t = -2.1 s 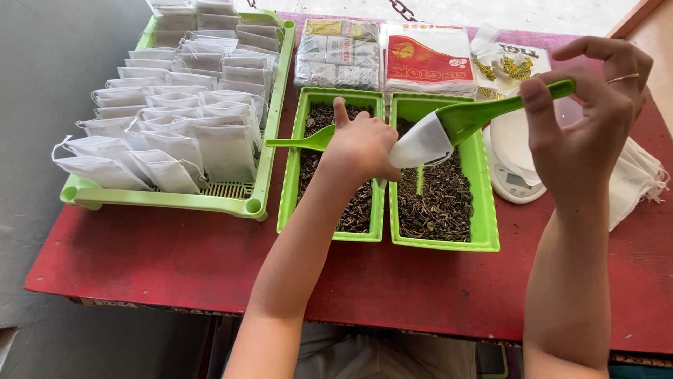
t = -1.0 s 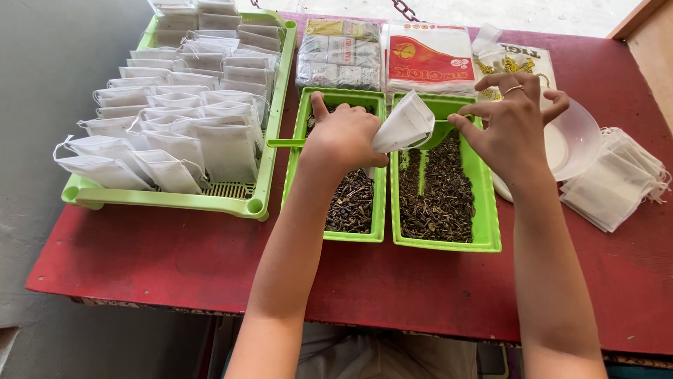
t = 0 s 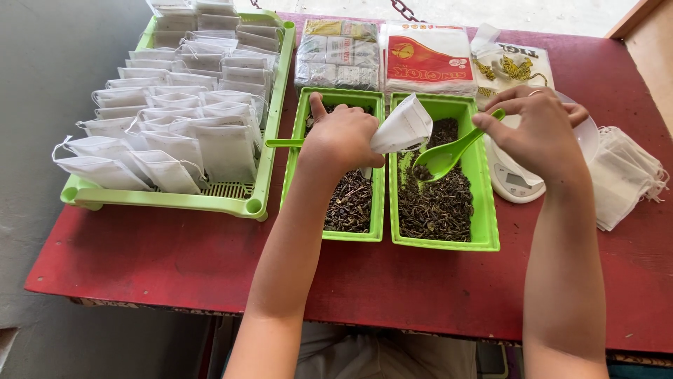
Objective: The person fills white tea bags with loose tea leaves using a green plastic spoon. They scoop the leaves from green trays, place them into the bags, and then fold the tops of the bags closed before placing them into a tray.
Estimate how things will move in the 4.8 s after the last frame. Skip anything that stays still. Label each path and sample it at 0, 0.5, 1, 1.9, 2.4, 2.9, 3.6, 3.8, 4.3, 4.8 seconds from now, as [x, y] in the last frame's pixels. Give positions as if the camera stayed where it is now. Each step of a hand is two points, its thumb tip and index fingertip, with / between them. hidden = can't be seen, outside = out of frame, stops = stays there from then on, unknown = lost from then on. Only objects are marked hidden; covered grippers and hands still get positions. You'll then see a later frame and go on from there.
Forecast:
green plastic spoon: [456, 151] [496, 107] [484, 95] [435, 159] [434, 167] stops
white drawstring tea bag: [403, 126] [401, 134] [409, 133] [403, 124] [405, 125] [439, 101] [460, 87] [464, 98] [473, 96] [476, 82]
left hand: [383, 161]/[368, 145] [375, 164]/[364, 146] [393, 167]/[377, 154] [385, 160]/[368, 146] [385, 161]/[371, 145] [442, 139]/[407, 105] [459, 139]/[424, 87] [457, 137]/[441, 119] [453, 145]/[435, 138] [454, 133]/[433, 127]
right hand: [471, 119]/[480, 126] [551, 68]/[549, 74] [534, 86]/[532, 82] [446, 135]/[461, 138] [456, 150]/[459, 149] [418, 135]/[440, 100] [472, 101]/[480, 80] [482, 110]/[490, 91] [503, 96]/[525, 93] [468, 121]/[475, 102]

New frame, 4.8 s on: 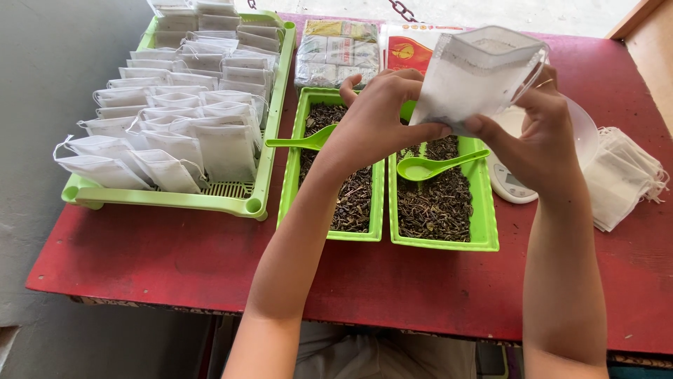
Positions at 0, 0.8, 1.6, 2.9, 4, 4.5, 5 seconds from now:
white drawstring tea bag: [473, 81] [477, 90] [468, 63] [474, 98] [469, 93] [471, 93] [473, 90]
left hand: [451, 133]/[431, 126] [456, 139]/[433, 141] [445, 121]/[431, 124] [446, 142]/[431, 142] [437, 109]/[420, 129] [443, 103]/[440, 111] [449, 117]/[429, 118]
right hand: [466, 120]/[473, 102] [460, 113]/[474, 107] [450, 127]/[452, 105] [461, 117]/[464, 85] [458, 120]/[456, 106] [463, 112]/[464, 99] [460, 115]/[461, 96]

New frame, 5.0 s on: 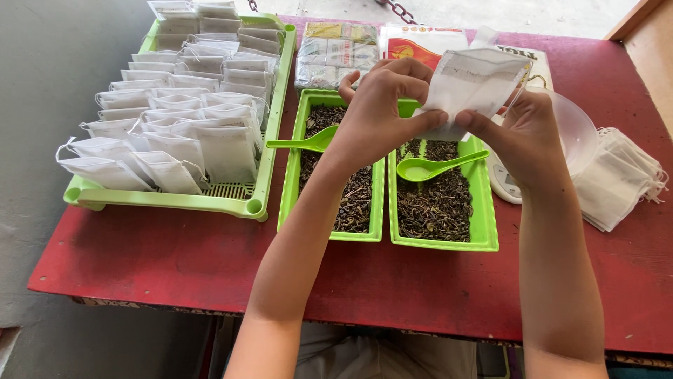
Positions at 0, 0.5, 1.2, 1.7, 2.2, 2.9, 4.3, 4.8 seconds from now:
white drawstring tea bag: [471, 92] [461, 89] [439, 102] [437, 100] [431, 102] [512, 83] [547, 110] [547, 110]
left hand: [448, 118]/[428, 120] [438, 109]/[428, 112] [416, 116]/[410, 116] [410, 106]/[405, 106] [403, 105]/[403, 106] [480, 72]/[480, 81] [500, 84]/[495, 79] [529, 76]/[518, 73]
right hand: [458, 117]/[459, 97] [452, 119]/[453, 106] [448, 115]/[443, 111] [451, 111]/[463, 103] [452, 109]/[463, 99] [540, 87]/[553, 79] [606, 133]/[604, 126] [613, 104]/[589, 112]

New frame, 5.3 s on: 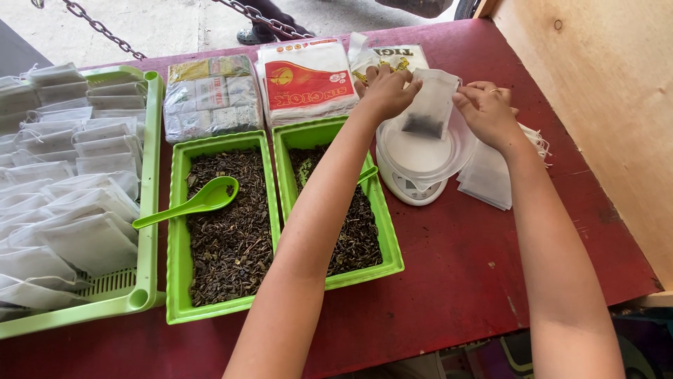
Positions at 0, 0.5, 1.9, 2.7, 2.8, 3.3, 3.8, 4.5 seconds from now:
white drawstring tea bag: [430, 103] [436, 107] [32, 244] outside stops
white drawstring tea bag: [487, 175] [487, 175] [487, 175] [487, 175] [487, 175] [487, 175] [487, 175] [500, 172]
left hand: [421, 80]/[413, 84] [411, 92]/[411, 91] outside outside outside [106, 171]/[98, 172] [355, 115]/[342, 114] [480, 145]/[485, 145]
right hand: [455, 95]/[455, 93] [462, 101]/[468, 96] [85, 217]/[98, 210] [47, 263]/[49, 258] [55, 254]/[56, 249] [174, 167]/[174, 164] [380, 109]/[376, 105] [513, 151]/[511, 148]

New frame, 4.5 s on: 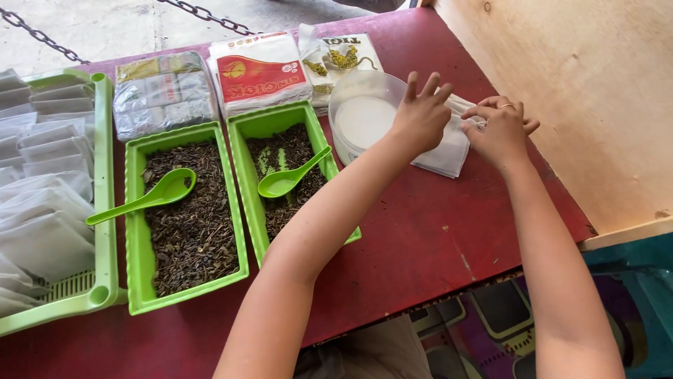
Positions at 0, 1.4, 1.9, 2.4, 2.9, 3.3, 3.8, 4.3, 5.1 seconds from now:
white drawstring tea bag: [450, 142] [355, 100] [178, 169] [161, 163] [146, 183] [121, 187] [133, 175] [108, 179] [119, 187]
left hand: [432, 121]/[437, 121] [359, 65]/[357, 52] [215, 106]/[213, 110] [207, 135]/[178, 109] [214, 134]/[207, 136] [200, 136]/[189, 138] [200, 143]/[188, 144] [181, 142]/[171, 146] [229, 159]/[188, 138]
right hand: [462, 124]/[460, 122] [391, 53]/[394, 53] [240, 99]/[239, 96] [221, 128]/[232, 116] [211, 135]/[224, 126] [222, 144]/[201, 124] [224, 128]/[218, 123] [216, 166]/[209, 110] [227, 132]/[221, 124]

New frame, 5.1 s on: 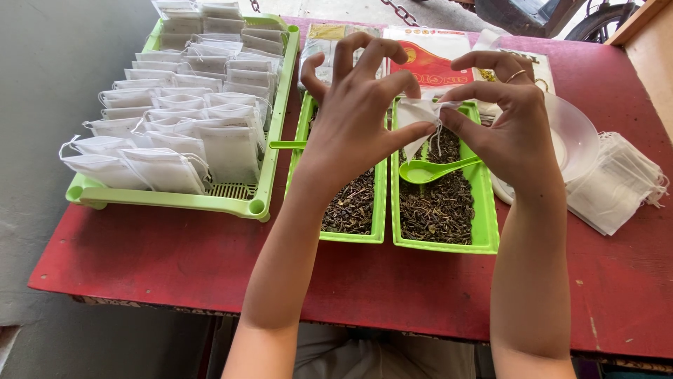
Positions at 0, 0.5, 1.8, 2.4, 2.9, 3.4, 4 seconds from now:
green plastic spoon: [437, 169] [437, 169] [437, 169] [438, 167] [428, 164] [455, 128] [440, 169]
white drawstring tea bag: [417, 124] [419, 135] [400, 107] [395, 115] [397, 118] [398, 119] [399, 124]
left hand: [433, 134]/[410, 103] [419, 112]/[408, 119] [383, 127]/[387, 98] [375, 140]/[381, 106] [377, 139]/[383, 108] stops
right hand: [439, 109]/[441, 100] [440, 107]/[441, 102] [448, 120]/[449, 89] [464, 166]/[462, 161] [442, 148]/[444, 147] [464, 126]/[468, 119] [449, 147]/[452, 143]

